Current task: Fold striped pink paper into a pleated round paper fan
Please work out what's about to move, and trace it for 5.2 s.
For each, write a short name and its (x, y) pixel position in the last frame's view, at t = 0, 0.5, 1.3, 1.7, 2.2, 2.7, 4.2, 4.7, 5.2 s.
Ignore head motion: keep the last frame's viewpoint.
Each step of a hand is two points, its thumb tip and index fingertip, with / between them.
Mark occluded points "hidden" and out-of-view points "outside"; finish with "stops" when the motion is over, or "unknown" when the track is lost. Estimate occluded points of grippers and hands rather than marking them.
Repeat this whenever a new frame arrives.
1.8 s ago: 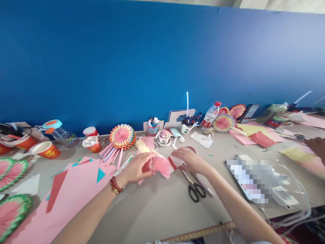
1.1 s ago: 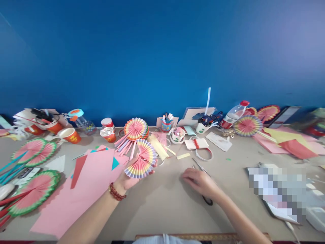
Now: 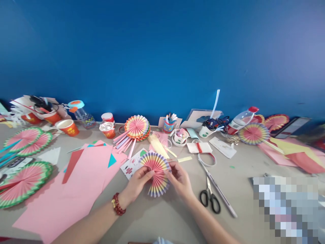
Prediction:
striped pink pleated paper fan: (155, 174) (156, 176) (155, 171) (155, 172) (154, 171) (157, 175) (159, 181) (159, 180) (154, 172)
left hand: (154, 171)/(156, 173) (156, 173)/(155, 177) (154, 171)/(153, 173) (153, 170)/(152, 173) (153, 170)/(151, 172) (156, 174)/(155, 176) (160, 180)/(157, 183) (160, 179)/(159, 181) (152, 170)/(153, 171)
right hand: (166, 170)/(165, 167) (165, 170)/(166, 170) (167, 172)/(166, 168) (169, 171)/(170, 164) (171, 172)/(166, 170) (169, 174)/(166, 173) (164, 177)/(162, 180) (165, 177)/(162, 180) (170, 176)/(170, 168)

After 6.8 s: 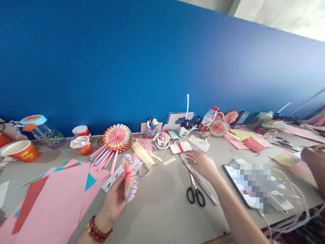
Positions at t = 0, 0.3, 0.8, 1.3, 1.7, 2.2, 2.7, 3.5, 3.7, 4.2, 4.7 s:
striped pink pleated paper fan: (138, 183) (137, 183) (134, 181) (141, 193) stops
thin roll of double-sided tape: (188, 157) (188, 158) (196, 160) (155, 174) (148, 178) (153, 179) (156, 177) (167, 178) (173, 163) (171, 168) (171, 168)
white strip of tape: hidden hidden hidden hidden hidden (146, 184) (147, 183) (151, 179) (121, 172) (145, 183) (155, 175)
right hand: (187, 159)/(184, 158) (192, 162)/(190, 163) (196, 155)/(197, 159) (161, 180)/(160, 182) (150, 192)/(148, 192) (158, 185)/(158, 186) (159, 183)/(160, 186) (162, 179)/(162, 184) (178, 167)/(176, 170) (160, 185)/(159, 177) (168, 176)/(168, 178)

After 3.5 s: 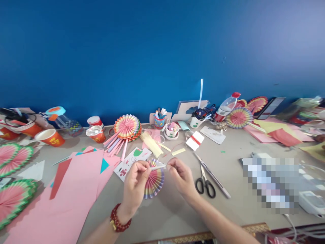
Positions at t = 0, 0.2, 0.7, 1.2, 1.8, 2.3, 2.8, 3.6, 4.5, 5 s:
striped pink pleated paper fan: (152, 180) (152, 180) (152, 180) (152, 180) (151, 183) (151, 186) (150, 186) (154, 193) (152, 188) (152, 191)
thin roll of double-sided tape: (174, 167) (181, 153) (179, 158) stops
white strip of tape: (158, 167) (129, 158) (151, 170) (161, 163) (164, 145) (161, 142) (151, 151) (161, 143) (161, 173) (160, 176)
left hand: (148, 169)/(146, 173) (128, 164)/(125, 167) (139, 171)/(136, 173) (143, 169)/(143, 160) (148, 176)/(148, 178) (151, 182)/(149, 183) (148, 179)/(148, 184) (159, 183)/(162, 172) (156, 183)/(161, 168) (157, 187)/(163, 172)
right hand: (169, 167)/(169, 172) (186, 157)/(184, 160) (166, 172)/(166, 165) (175, 165)/(175, 167) (174, 161)/(171, 153) (168, 165)/(165, 150) (162, 185)/(154, 158) (167, 169)/(164, 155) (170, 168)/(172, 169) (163, 172)/(166, 169)

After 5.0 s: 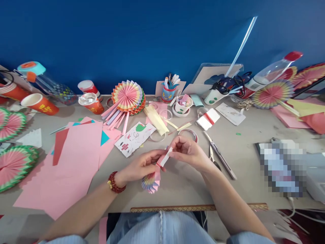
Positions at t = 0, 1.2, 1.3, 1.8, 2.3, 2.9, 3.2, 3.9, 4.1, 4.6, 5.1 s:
left hand: (162, 167)/(169, 152) (160, 166)/(167, 148) (160, 166)/(167, 148) (160, 165)/(167, 147) (160, 165)/(166, 147) (159, 165)/(164, 143) (160, 164)/(163, 142) (160, 164)/(167, 150) (161, 165)/(167, 152) (162, 166)/(170, 158) (159, 156)/(160, 161)
right hand: (170, 154)/(173, 150) (166, 152)/(169, 148) (165, 151)/(169, 148) (165, 151)/(169, 148) (164, 152)/(168, 147) (165, 152)/(169, 148) (166, 151)/(168, 146) (167, 152)/(169, 132) (168, 151)/(168, 131) (169, 148)/(170, 134) (168, 149)/(169, 136)

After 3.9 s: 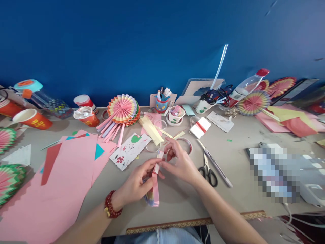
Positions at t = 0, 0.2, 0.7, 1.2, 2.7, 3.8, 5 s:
left hand: (156, 176)/(162, 160) (156, 177)/(162, 163) (157, 178)/(165, 169) (154, 168)/(155, 173) (158, 173)/(160, 178) (150, 169)/(151, 178) (149, 170)/(152, 177)
right hand: (163, 163)/(164, 142) (163, 162)/(162, 142) (164, 159)/(164, 144) (163, 160)/(163, 146) (164, 156)/(163, 145) (157, 165)/(153, 167) (157, 168)/(152, 168)

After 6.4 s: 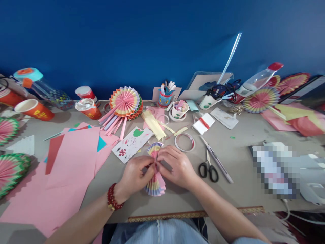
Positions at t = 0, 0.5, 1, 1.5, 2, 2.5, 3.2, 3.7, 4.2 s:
left hand: (153, 164)/(156, 168) (152, 163)/(156, 166) (154, 163)/(158, 167) (152, 159)/(155, 166) (152, 159)/(153, 158) (150, 159)/(151, 157) (151, 161)/(151, 160) (152, 162)/(154, 159) (153, 163)/(155, 160)
right hand: (160, 162)/(158, 164) (164, 158)/(163, 163) (197, 134)/(193, 131) (164, 171)/(157, 169) (172, 165)/(167, 166) (178, 163)/(174, 159) (181, 159)/(178, 162) (179, 156)/(180, 160) (179, 159)/(178, 159)

